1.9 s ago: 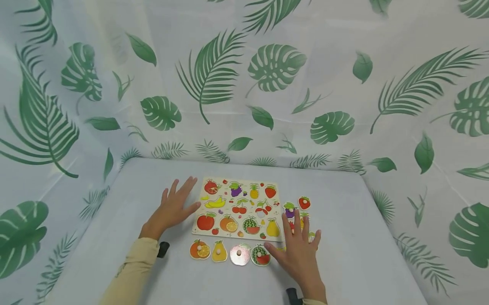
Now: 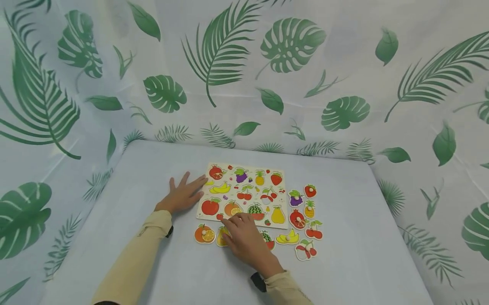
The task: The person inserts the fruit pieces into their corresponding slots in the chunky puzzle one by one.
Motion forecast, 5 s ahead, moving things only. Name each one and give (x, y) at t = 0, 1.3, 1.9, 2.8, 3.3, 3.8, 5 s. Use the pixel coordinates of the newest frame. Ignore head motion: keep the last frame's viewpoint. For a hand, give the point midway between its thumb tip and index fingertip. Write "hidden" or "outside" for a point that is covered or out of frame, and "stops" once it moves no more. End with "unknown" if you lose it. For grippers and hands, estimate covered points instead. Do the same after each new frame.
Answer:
orange fruit puzzle piece: (204, 235) (201, 233) (201, 231) (229, 205) stops
right hand: (230, 228) (213, 231) (213, 228) (238, 203) (239, 205) (238, 206) (244, 210)

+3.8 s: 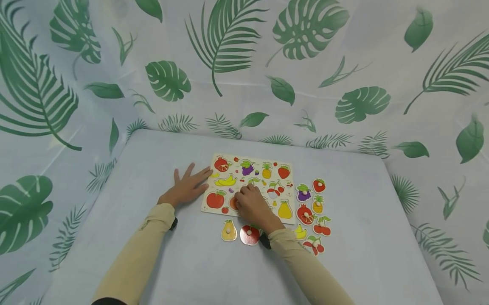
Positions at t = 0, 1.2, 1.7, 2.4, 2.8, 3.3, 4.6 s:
yellow pear puzzle piece: (229, 231) (229, 231) (229, 231) (227, 232) (226, 233) (226, 233) (264, 206)
right hand: (244, 201) (250, 206) (252, 214) (234, 229) (234, 231) (234, 231) (271, 205)

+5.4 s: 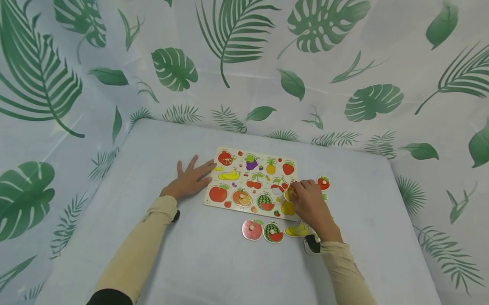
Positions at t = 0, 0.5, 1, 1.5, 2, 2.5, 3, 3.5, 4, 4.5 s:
yellow pear puzzle piece: (290, 194) (288, 205) stops
right hand: (297, 192) (296, 204) (293, 207) (292, 206) (292, 206) (293, 204) (292, 202) (278, 208) (260, 220) (257, 228)

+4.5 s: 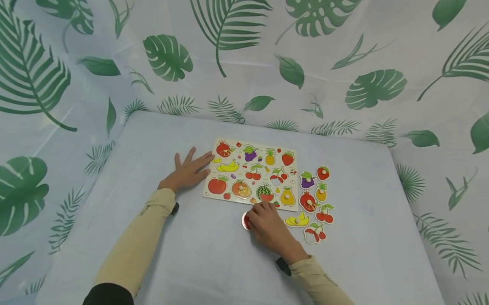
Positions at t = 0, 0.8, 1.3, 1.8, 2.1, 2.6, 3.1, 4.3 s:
red apple puzzle piece: (250, 220) (249, 220) (244, 209) (233, 197) (227, 191) (219, 186) (214, 185) (214, 185)
right hand: (256, 220) (256, 219) (251, 209) (240, 195) (234, 190) (228, 185) (220, 181) (220, 183)

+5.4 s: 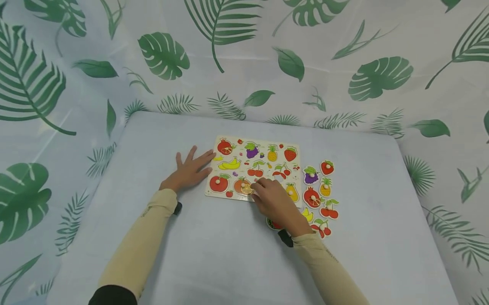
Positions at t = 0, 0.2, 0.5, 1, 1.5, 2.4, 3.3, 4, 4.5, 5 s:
watermelon puzzle piece: (274, 222) (274, 222) (274, 222) (275, 219) (275, 220) (274, 216) (268, 193) (266, 188) stops
right hand: (259, 193) (269, 200) (281, 212) (283, 222) (281, 221) (282, 216) (275, 194) (272, 188) stops

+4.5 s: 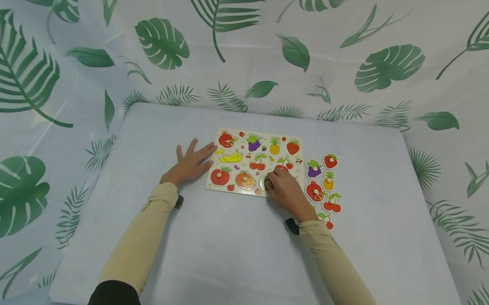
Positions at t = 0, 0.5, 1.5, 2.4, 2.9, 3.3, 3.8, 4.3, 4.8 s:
right hand: (275, 183) (274, 184) (274, 183) (275, 182) (294, 184) (313, 194) (314, 205) (308, 212) (309, 213)

